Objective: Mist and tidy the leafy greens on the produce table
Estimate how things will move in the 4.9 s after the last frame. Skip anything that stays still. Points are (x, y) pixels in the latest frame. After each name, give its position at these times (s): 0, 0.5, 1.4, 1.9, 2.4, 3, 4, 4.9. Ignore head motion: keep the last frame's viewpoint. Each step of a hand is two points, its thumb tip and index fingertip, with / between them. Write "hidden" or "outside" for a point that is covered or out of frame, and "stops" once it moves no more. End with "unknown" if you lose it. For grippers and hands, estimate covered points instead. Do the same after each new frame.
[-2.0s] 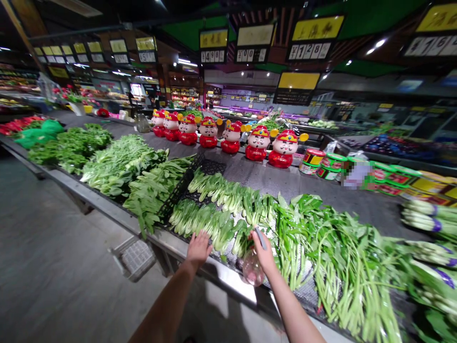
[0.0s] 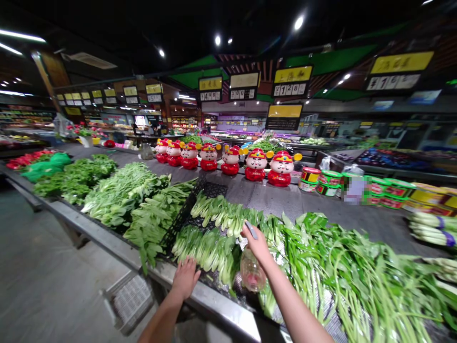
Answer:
clear pink spray bottle with grey top: (252, 264) (246, 263) (222, 258) (215, 253) (215, 255) (210, 294) (209, 317) (228, 334)
left hand: (199, 271)/(197, 261) (198, 272)/(196, 261) (199, 272)/(197, 261) (183, 265)/(179, 256) (183, 265)/(180, 256) (180, 274)/(181, 258) (182, 279)/(180, 259) (199, 272)/(198, 257)
right hand: (243, 225)/(241, 232) (239, 223)/(237, 230) (219, 220)/(220, 230) (212, 216)/(213, 227) (213, 219)/(213, 225) (206, 247)/(208, 259) (197, 267)/(201, 279) (218, 273)/(223, 290)

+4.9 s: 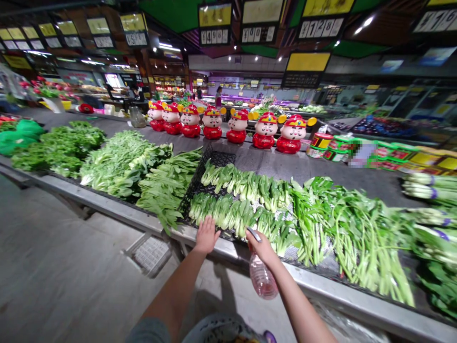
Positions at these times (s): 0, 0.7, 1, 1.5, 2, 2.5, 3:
clear pink spray bottle with grey top: (261, 272) (273, 257) (280, 253) (277, 221) (278, 216) (290, 217) (299, 225)
left hand: (219, 230)/(215, 219) (224, 230)/(219, 219) (233, 233)/(227, 221) (240, 234)/(235, 223) (238, 235)/(234, 224) stops
right hand: (245, 229)/(249, 242) (256, 218)/(258, 230) (263, 217)/(264, 229) (264, 190)/(262, 198) (266, 185)/(266, 194) (276, 185)/(276, 194) (285, 191)/(283, 200)

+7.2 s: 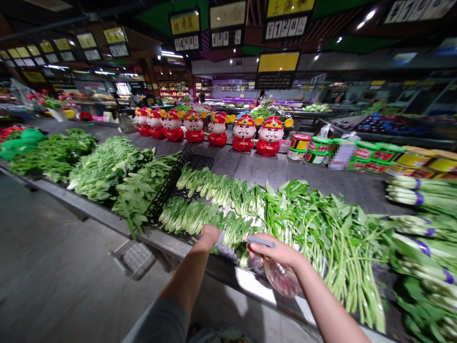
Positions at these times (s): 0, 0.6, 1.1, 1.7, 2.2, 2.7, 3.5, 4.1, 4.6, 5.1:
clear pink spray bottle with grey top: (278, 272) (265, 252) (271, 259) (300, 284) (314, 295) (326, 294) (332, 295) (333, 294) (309, 254) (311, 250)
left hand: (216, 240)/(217, 238) (206, 244)/(206, 245) (209, 245)/(207, 245) (219, 249)/(219, 249) (226, 253)/(226, 252) (231, 255)/(227, 253) (239, 253)/(237, 253) (239, 254)/(239, 253) (237, 260)/(235, 253) (234, 259)/(232, 254)
right hand: (250, 245)/(250, 255) (239, 228)/(238, 233) (244, 231)/(245, 240) (268, 248)/(274, 259) (280, 260)/(276, 267) (292, 258)/(285, 260) (302, 255)/(292, 252) (299, 251)/(292, 254) (283, 217)/(285, 228) (287, 214)/(286, 222)

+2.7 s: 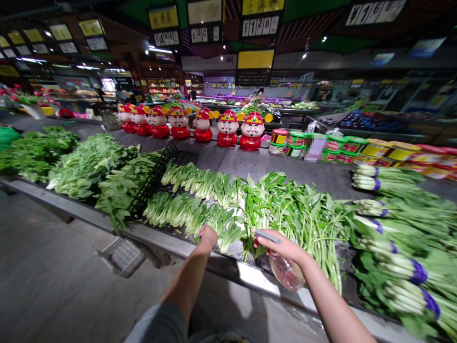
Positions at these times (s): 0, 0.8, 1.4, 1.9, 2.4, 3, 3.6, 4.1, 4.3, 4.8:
clear pink spray bottle with grey top: (283, 266) (292, 267) (292, 267) (274, 234) (277, 231) (301, 249) (284, 247) (255, 232) (236, 228) (221, 226)
left hand: (213, 244)/(210, 243) (220, 242)/(219, 242) (219, 242)/(220, 242) (217, 247)/(216, 242) (214, 247)/(213, 243) (228, 248)/(229, 247) (227, 251)/(226, 250) (225, 242)/(220, 245) (209, 238)/(206, 240) (187, 227)/(188, 224)
right hand: (257, 238)/(254, 242) (269, 236)/(263, 235) (266, 232)/(263, 236) (252, 203)/(256, 214) (257, 201)/(258, 208) (283, 210)/(280, 217) (279, 209)/(277, 217) (244, 195)/(240, 201) (225, 195)/(224, 202) (210, 193)/(213, 205)

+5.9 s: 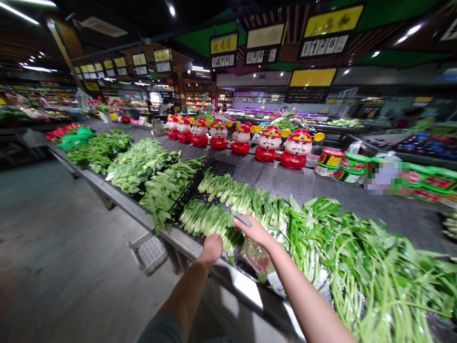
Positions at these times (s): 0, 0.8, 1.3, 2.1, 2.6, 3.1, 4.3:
clear pink spray bottle with grey top: (254, 251) (254, 261) (281, 280) (305, 297) (350, 331) outside outside
left hand: (221, 242)/(221, 243) (223, 249)/(216, 253) (222, 249)/(215, 254) (229, 251)/(221, 256) (250, 264)/(242, 267) (255, 270)/(246, 275) (257, 268)/(250, 271)
right hand: (233, 219)/(236, 228) (229, 234)/(235, 241) (251, 244)/(254, 251) (272, 251)/(278, 264) (309, 273)/(302, 278) (317, 289)/(310, 288) (324, 283)/(311, 280)

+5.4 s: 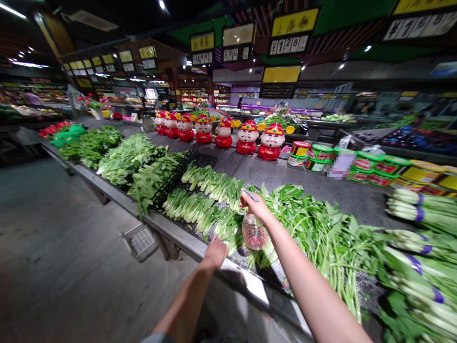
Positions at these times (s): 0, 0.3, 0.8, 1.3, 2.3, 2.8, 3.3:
clear pink spray bottle with grey top: (253, 228) (250, 225) (254, 231) (267, 238) (278, 260) (287, 267) (296, 280)
right hand: (240, 191)/(241, 201) (239, 188)/(241, 199) (239, 196)/(242, 206) (258, 200)/(254, 208) (269, 220)/(267, 229) (280, 226)/(275, 232) (287, 232)/(286, 245)

